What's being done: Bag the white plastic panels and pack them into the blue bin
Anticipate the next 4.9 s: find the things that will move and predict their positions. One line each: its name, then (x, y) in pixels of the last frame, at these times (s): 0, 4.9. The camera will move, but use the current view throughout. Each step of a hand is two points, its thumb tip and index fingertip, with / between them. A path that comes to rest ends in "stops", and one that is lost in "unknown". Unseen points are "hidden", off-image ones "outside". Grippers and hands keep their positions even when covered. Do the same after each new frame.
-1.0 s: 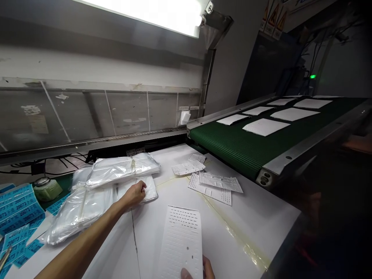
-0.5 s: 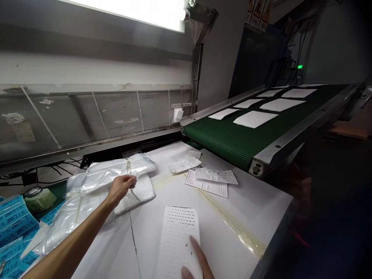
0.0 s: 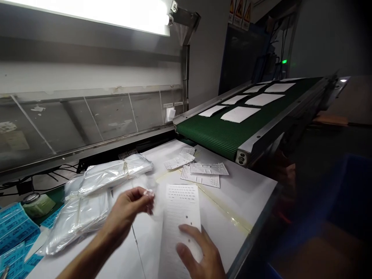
white slotted plastic panel stack: (182, 226) (170, 229)
clear plastic bag: (146, 198) (168, 225)
left hand: (153, 194)/(151, 199) (160, 219)/(173, 226)
right hand: (178, 241)/(180, 229) (192, 235)/(196, 247)

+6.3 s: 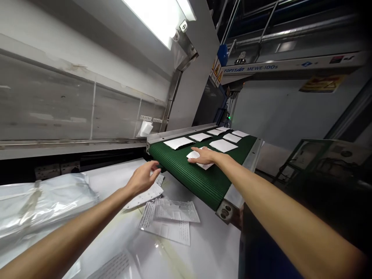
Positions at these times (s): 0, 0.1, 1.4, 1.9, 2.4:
left hand: (161, 169)/(160, 164) (172, 154)/(170, 150) unknown

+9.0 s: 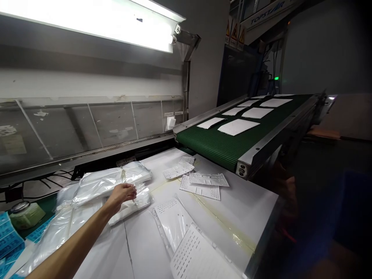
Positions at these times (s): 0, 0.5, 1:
clear plastic bag: (133, 200) (124, 195) (171, 220)
left hand: (137, 186)/(136, 188) (119, 178)/(119, 177) (176, 246)/(174, 258)

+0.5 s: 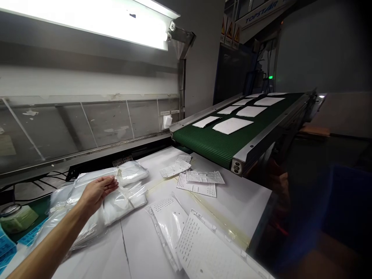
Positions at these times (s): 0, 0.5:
clear plastic bag: (119, 195) (166, 218)
left hand: (114, 178)/(114, 177) (169, 244)/(168, 256)

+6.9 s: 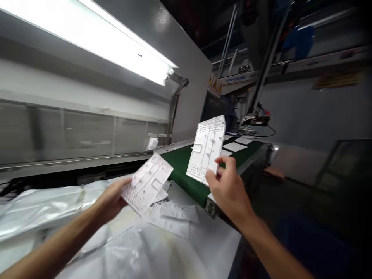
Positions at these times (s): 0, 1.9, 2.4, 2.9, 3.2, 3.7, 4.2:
white plastic panel: (147, 183) hidden hidden hidden (96, 247) (85, 255) outside
white plastic panel: (206, 149) hidden hidden hidden (98, 242) (88, 249) outside
clear plastic bag: hidden (60, 245) (72, 240) (78, 239) (64, 243) (13, 254) outside
left hand: (135, 180)/(140, 183) (97, 240)/(94, 241) (94, 237)/(88, 243) (90, 227)/(87, 236) (77, 220)/(77, 227) (24, 211)/(26, 216) outside

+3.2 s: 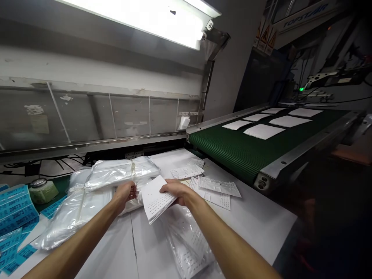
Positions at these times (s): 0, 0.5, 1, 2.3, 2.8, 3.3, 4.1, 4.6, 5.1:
white plastic panel: (158, 201) (151, 204) (140, 229) hidden outside outside outside outside (164, 213)
white plastic panel: (158, 198) (151, 201) (140, 225) hidden outside outside outside outside (164, 210)
clear plastic bag: (134, 195) (112, 194) outside (134, 269) (141, 265) outside outside outside (165, 216)
left hand: (138, 181)/(139, 186) (112, 168)/(112, 172) (132, 250)/(137, 259) (91, 269)/(102, 235) outside/(112, 273) outside outside/(118, 244) unknown
right hand: (161, 190)/(161, 186) (155, 192)/(159, 185) (143, 264)/(140, 264) unknown

